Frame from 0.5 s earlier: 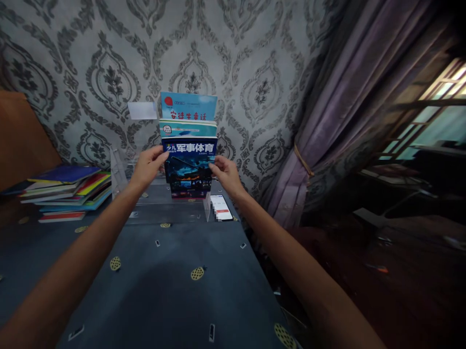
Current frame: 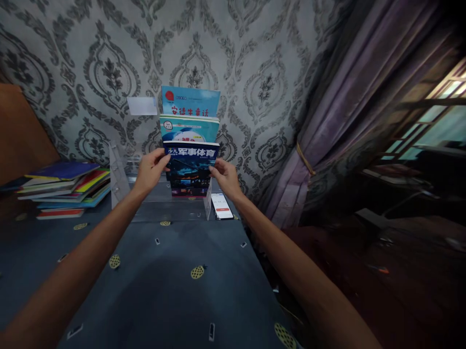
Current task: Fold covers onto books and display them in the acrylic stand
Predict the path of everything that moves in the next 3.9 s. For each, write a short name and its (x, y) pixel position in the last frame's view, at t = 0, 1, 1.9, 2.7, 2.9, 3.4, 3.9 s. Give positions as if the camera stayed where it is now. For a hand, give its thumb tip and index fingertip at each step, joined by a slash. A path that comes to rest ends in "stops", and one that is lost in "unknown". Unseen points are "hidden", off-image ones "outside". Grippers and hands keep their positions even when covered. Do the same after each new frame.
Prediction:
dark blue military picture book: (190, 166) (192, 175) stops
left hand: (171, 156)/(175, 154) (173, 170)/(172, 173) (172, 172)/(172, 175) (172, 178)/(173, 180) (171, 180)/(173, 178) (110, 205)/(116, 201) (75, 180)/(69, 176)
right hand: (207, 165)/(206, 165) (210, 177)/(208, 172) (211, 177)/(208, 175) (208, 189)/(210, 186) (196, 203)/(197, 200) (164, 258)/(160, 261) (162, 257)/(163, 261)

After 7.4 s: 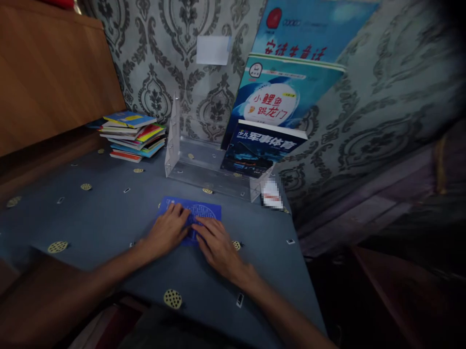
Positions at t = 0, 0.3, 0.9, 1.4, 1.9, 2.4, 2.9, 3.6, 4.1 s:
royal blue notice booklet: (189, 220) (189, 221) (187, 223) (188, 222) (186, 223) (188, 223) (187, 223) (224, 217) (214, 235)
left hand: (186, 223)/(189, 216) (193, 222)/(199, 210) (175, 214)/(174, 202) (169, 226)/(169, 213) (164, 247)/(171, 236) (170, 239)/(191, 231) (176, 240)/(194, 228) (205, 209)/(215, 215) (196, 215)/(199, 203)
right hand: (199, 235)/(188, 225) (199, 224)/(191, 210) (203, 226)/(206, 210) (205, 245)/(207, 227) (206, 257)/(202, 242) (207, 256)/(203, 245) (215, 249)/(203, 242) (235, 234)/(232, 241) (228, 237)/(229, 230)

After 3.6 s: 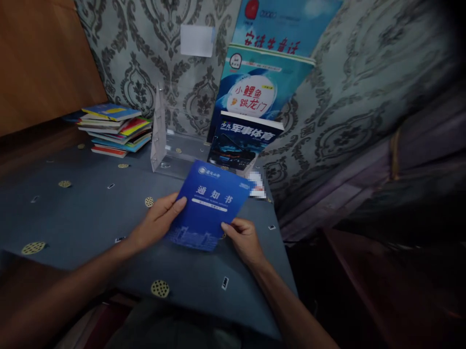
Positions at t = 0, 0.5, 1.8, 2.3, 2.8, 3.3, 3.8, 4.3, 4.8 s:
royal blue notice booklet: (209, 206) (202, 225) (200, 226) (198, 227) (199, 224) (203, 217) (208, 203) (224, 173) (244, 125)
left hand: (189, 198)/(200, 204) (183, 207)/(186, 196) (191, 259)/(203, 255) (186, 209)/(186, 189) (197, 213)/(199, 204) (201, 208)/(200, 198) (206, 194)/(205, 186) (210, 173)/(211, 164) unknown
right hand: (220, 222)/(218, 229) (215, 226)/(216, 219) (206, 229)/(203, 214) (204, 248)/(202, 229) (205, 245)/(206, 224) (222, 217)/(228, 198) (227, 203)/(228, 203) (243, 174)/(245, 175) (270, 129)/(269, 131)

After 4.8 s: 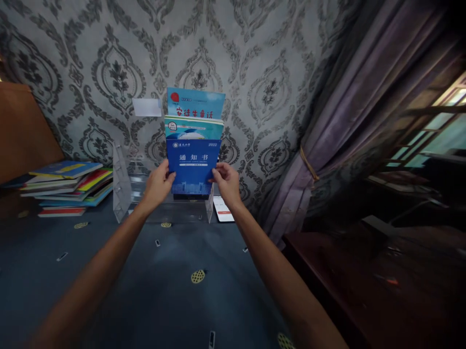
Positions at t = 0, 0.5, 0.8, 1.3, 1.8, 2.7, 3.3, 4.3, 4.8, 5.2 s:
royal blue notice booklet: (192, 167) (195, 170) (196, 176) (195, 177) (194, 176) (194, 176) (196, 179) stops
right hand: (211, 168)/(212, 168) (214, 170)/(212, 169) (213, 179)/(211, 178) (211, 182)/(210, 182) (212, 181)/(212, 174) (213, 181)/(211, 175) (219, 177)/(217, 173) unknown

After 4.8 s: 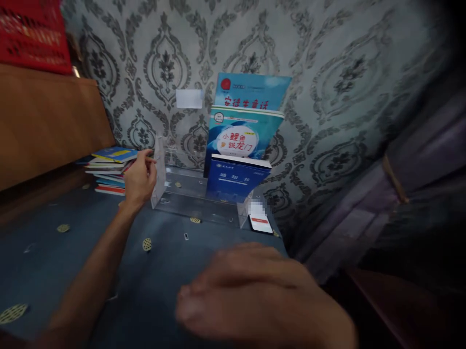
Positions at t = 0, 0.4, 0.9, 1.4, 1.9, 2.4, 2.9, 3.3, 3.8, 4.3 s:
light blue book with yellow heart: (116, 154) (116, 155) (117, 155) (117, 153) (117, 158) (112, 178) (116, 221) (140, 255) (146, 257) (159, 263)
left hand: (152, 163)/(150, 152) (124, 165)/(118, 158) (131, 161)/(124, 159) (132, 164)/(128, 159) (125, 172)/(119, 166) (110, 197)/(117, 191) (119, 244)/(128, 240) (182, 291)/(181, 289) (134, 238)/(138, 227) (143, 244)/(149, 232)

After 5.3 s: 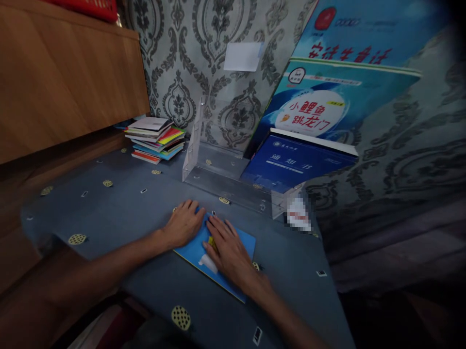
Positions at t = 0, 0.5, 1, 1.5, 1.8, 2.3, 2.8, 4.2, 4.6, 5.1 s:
light blue book with yellow heart: (213, 248) (208, 247) (209, 245) (209, 246) (209, 246) (209, 242) (219, 237) (216, 242) stops
left hand: (201, 217)/(201, 216) (200, 216)/(204, 212) (198, 215)/(204, 210) (209, 265)/(220, 242) (207, 283)/(223, 251) (210, 271)/(216, 260) (217, 254)/(216, 252) (205, 218)/(203, 215) (210, 216)/(209, 210) (214, 216)/(218, 211)
right hand: (205, 242)/(203, 223) (224, 247)/(223, 228) (226, 248)/(223, 228) (228, 247)/(223, 228) (229, 247)/(223, 229) (230, 244)/(225, 229) (261, 240)/(232, 237) (236, 244)/(234, 234) (233, 242)/(238, 232) (232, 229)/(227, 214)

